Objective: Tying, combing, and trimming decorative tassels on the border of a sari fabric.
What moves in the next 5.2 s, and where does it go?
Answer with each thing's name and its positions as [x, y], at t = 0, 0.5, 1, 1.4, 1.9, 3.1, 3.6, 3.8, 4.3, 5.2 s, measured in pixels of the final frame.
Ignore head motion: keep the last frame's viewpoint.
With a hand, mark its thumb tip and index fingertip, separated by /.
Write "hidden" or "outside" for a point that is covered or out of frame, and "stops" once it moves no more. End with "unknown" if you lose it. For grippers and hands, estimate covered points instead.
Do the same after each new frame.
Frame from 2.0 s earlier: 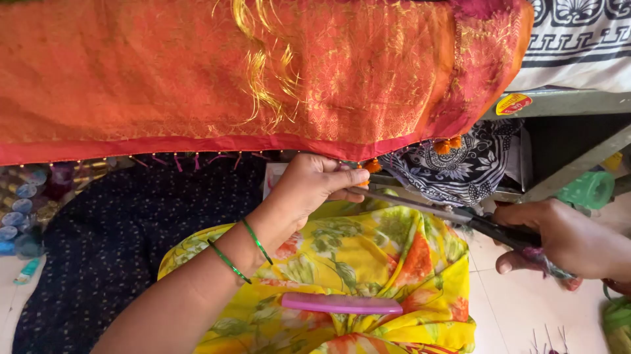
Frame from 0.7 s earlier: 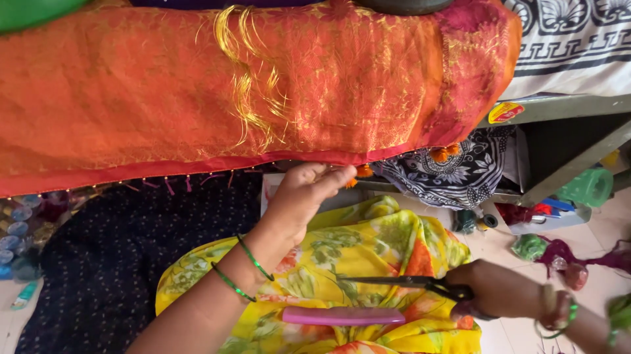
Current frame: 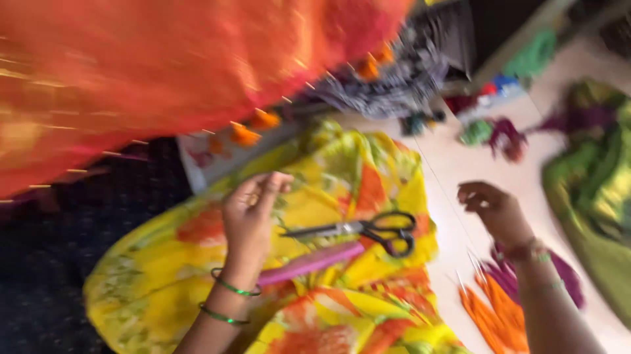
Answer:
pink comb: [308, 264] [308, 264] [308, 264] [308, 264] [308, 264] [271, 275] [358, 245] [460, 205] [398, 178] [390, 167]
purple thread bundle with needle: hidden hidden hidden [525, 216] [366, 215] [251, 219] [325, 210] [345, 207] [381, 202] [358, 210]
left hand: [276, 178]/[284, 177] [288, 214]/[295, 215] [345, 243]/[349, 245] [336, 236]/[340, 241] [314, 251]/[310, 247] [243, 215]/[252, 204] [463, 168]/[469, 157] [565, 152]/[569, 142] [348, 233]/[349, 237] [313, 244]/[313, 247]
right hand: [474, 205]/[461, 189] [462, 206]/[462, 205] [484, 245]/[491, 255] [553, 210]/[556, 209] [433, 192]/[428, 174] [303, 273]/[288, 260] [397, 253]/[384, 237] [466, 223]/[465, 210] [422, 211]/[420, 200] [409, 203]/[406, 196]

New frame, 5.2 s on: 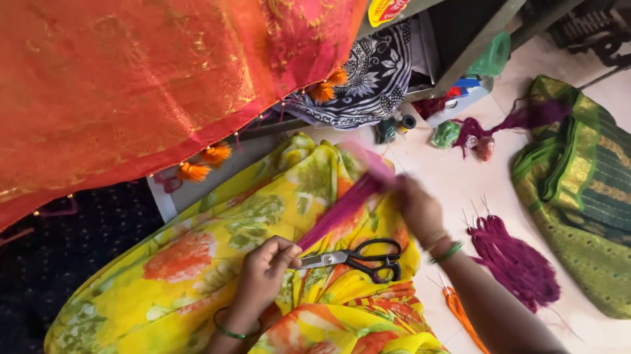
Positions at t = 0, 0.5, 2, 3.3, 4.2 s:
pink comb: [371, 162] [393, 138] [358, 171] [368, 162] [332, 259]
purple thread bundle with needle: [340, 210] [343, 207] [333, 214] [150, 234] [380, 160]
left hand: [294, 250]/[295, 253] [297, 255]/[298, 259] [280, 254]/[282, 257] [57, 256]/[55, 252] [305, 212]/[301, 214]
right hand: [393, 198]/[389, 192] [404, 176]/[408, 170] [383, 204]/[383, 195] [401, 197]/[393, 188] [592, 32]/[554, 39]

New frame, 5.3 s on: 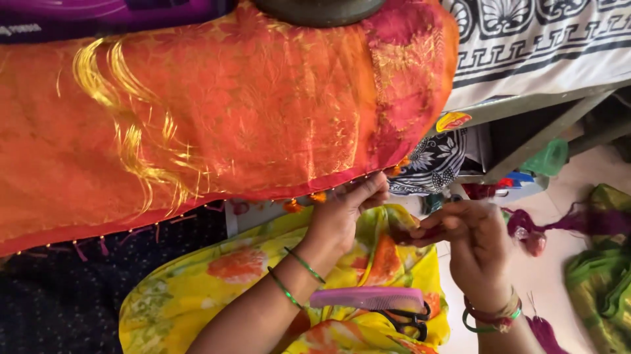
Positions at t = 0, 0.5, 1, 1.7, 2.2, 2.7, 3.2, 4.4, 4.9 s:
purple thread bundle with needle: [409, 236] [412, 222] [391, 218] hidden hidden hidden [408, 233] [493, 165] [494, 172]
left hand: [375, 178]/[377, 179] [398, 218]/[401, 198] [400, 224]/[399, 215] [398, 227]/[399, 218] [422, 209]/[427, 194] [426, 212]/[436, 208] [416, 195]/[426, 197] [416, 204]/[426, 216] [406, 202]/[415, 205]
right hand: [452, 222]/[451, 209] [433, 225]/[418, 203] [432, 216]/[413, 199] [416, 224]/[413, 207] [460, 215]/[458, 208] [454, 212]/[456, 205] [451, 195]/[457, 202] outside unknown

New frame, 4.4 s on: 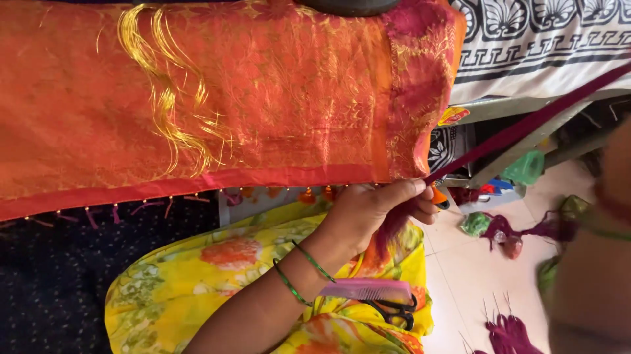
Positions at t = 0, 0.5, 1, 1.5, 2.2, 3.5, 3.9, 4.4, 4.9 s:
purple thread bundle with needle: [483, 149] [485, 152] [502, 229] [378, 211] [380, 219] [365, 231] [371, 212] [374, 207] [366, 205]
left hand: [413, 184]/[422, 195] [404, 182]/[412, 186] [403, 205]/[407, 195] [375, 207]/[387, 210] [381, 185]/[378, 197] [370, 201]/[381, 204] [366, 206]/[373, 207] [376, 186]/[386, 187] [379, 180]/[387, 189]

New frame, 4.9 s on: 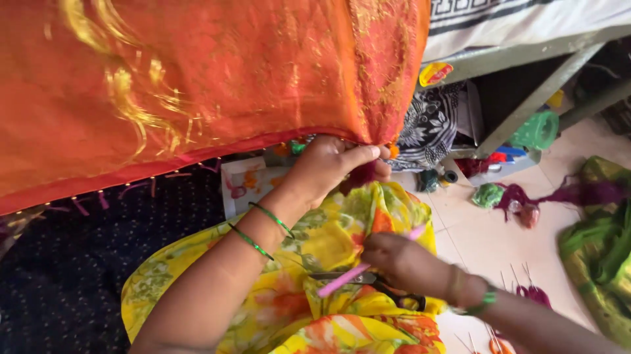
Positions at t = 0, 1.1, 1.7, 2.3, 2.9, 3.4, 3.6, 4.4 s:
pink comb: [367, 265] [439, 163] [343, 259] [353, 247] stops
purple thread bundle with needle: [363, 174] [348, 182] [370, 160] [382, 182] [370, 185] [370, 197] [381, 192] hidden
left hand: [373, 149]/[383, 157] [362, 150]/[368, 158] [372, 165]/[375, 167] [382, 159]/[382, 173] [386, 184]/[371, 167] [376, 162]/[386, 162] [377, 158]/[384, 159] [371, 161]/[368, 166]
right hand: [381, 268]/[364, 256] [412, 176]/[394, 179] [373, 264]/[363, 249] [391, 171]/[375, 180] [383, 158]/[373, 160] [386, 180]/[377, 190] [396, 180]/[394, 183] [341, 145]/[344, 143]

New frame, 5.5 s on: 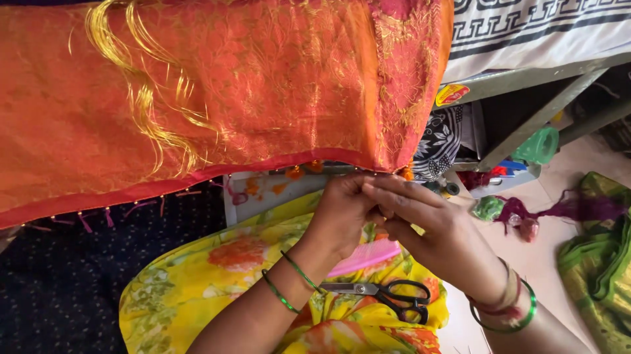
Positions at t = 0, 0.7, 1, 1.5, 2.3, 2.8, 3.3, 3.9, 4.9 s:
purple thread bundle with needle: [381, 209] [371, 194] [367, 186] [359, 173] [346, 219] [365, 182] [359, 199] [351, 219] [356, 185]
single gold thread strand: hidden [386, 211] hidden hidden [379, 178] [384, 182] hidden hidden [372, 171]
left hand: [384, 185]/[393, 186] [385, 181]/[391, 183] [387, 193]/[387, 195] [357, 177]/[362, 168] [363, 183]/[367, 183] [361, 187]/[364, 184] [354, 188]/[352, 183] [362, 186]/[364, 186] [364, 183]/[361, 181]
right hand: [389, 227]/[374, 191] [405, 224]/[401, 217] [416, 169]/[403, 164] [365, 164]/[345, 151] [392, 186]/[389, 176] [412, 219]/[399, 190] [347, 166]/[334, 159] [373, 195]/[370, 177] [380, 171]/[373, 160]

